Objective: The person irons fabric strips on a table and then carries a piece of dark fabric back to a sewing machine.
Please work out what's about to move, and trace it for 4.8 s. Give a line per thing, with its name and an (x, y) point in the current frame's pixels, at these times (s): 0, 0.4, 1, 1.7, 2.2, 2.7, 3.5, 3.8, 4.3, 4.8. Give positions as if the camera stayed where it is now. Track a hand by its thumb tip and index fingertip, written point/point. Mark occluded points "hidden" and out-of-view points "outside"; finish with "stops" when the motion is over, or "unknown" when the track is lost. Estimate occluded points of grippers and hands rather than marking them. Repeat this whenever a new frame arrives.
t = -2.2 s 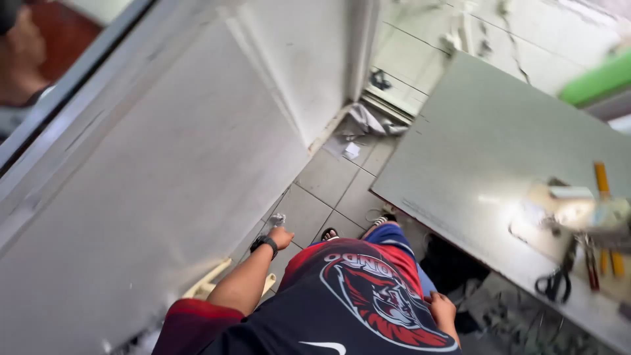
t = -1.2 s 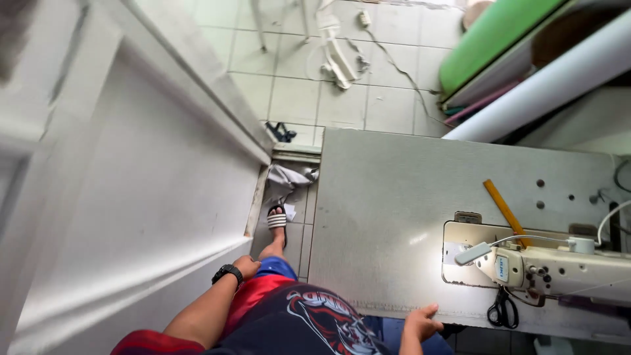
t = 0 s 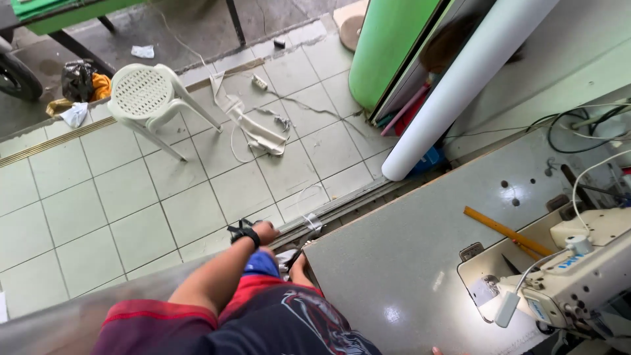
left hand: (282, 234)/(276, 234) (232, 190)/(226, 195) (161, 135)/(164, 148) (119, 140)/(128, 156) (72, 35)/(76, 46) (51, 43)/(57, 54) (88, 82)/(91, 97) (94, 92)/(101, 100) (80, 73)/(77, 82) outside

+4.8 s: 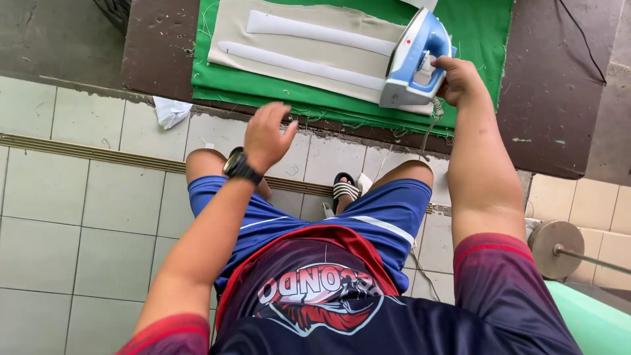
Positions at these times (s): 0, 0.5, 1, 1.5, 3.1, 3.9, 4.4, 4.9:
blue and white clothes iron: (418, 62) (379, 76) (346, 69) (383, 85) (272, 49) hidden hidden (330, 67)
left hand: (294, 123)/(290, 109) (298, 78)/(284, 51) (218, 48)/(189, 30) (214, 49)/(182, 35) (218, 51)/(187, 40) (226, 38)/(195, 28) unknown
right hand: (433, 64)/(435, 65) (367, 57)/(378, 42) (321, 58)/(336, 39) (365, 81)/(377, 61) (239, 43)/(261, 33) unknown

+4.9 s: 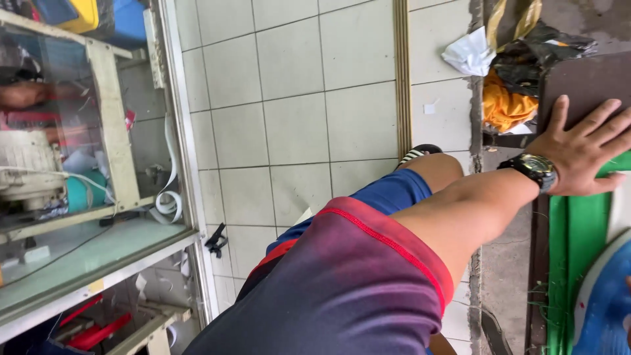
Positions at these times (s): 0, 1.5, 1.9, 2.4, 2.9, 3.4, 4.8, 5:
blue and white clothes iron: (606, 301) outside outside outside outside outside outside outside
left hand: (622, 181)/outside (605, 176)/outside (608, 177)/outside (619, 196)/outside (613, 276)/outside outside (617, 181)/outside (617, 179)/outside
right hand: (619, 258)/(613, 259) outside outside outside outside outside outside outside

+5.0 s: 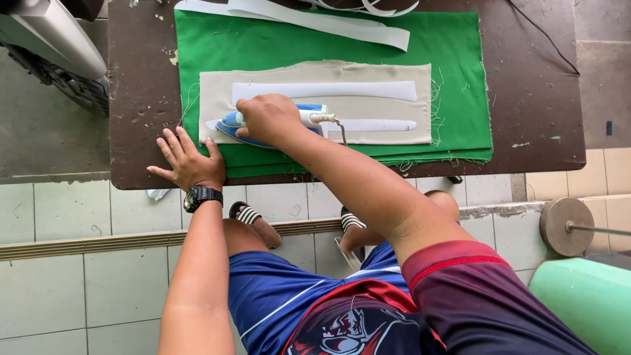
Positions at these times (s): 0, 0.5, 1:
blue and white clothes iron: (266, 125) (283, 127) (254, 129)
right hand: (241, 132)/(245, 113) (254, 140)/(263, 120) (226, 131)/(240, 112)

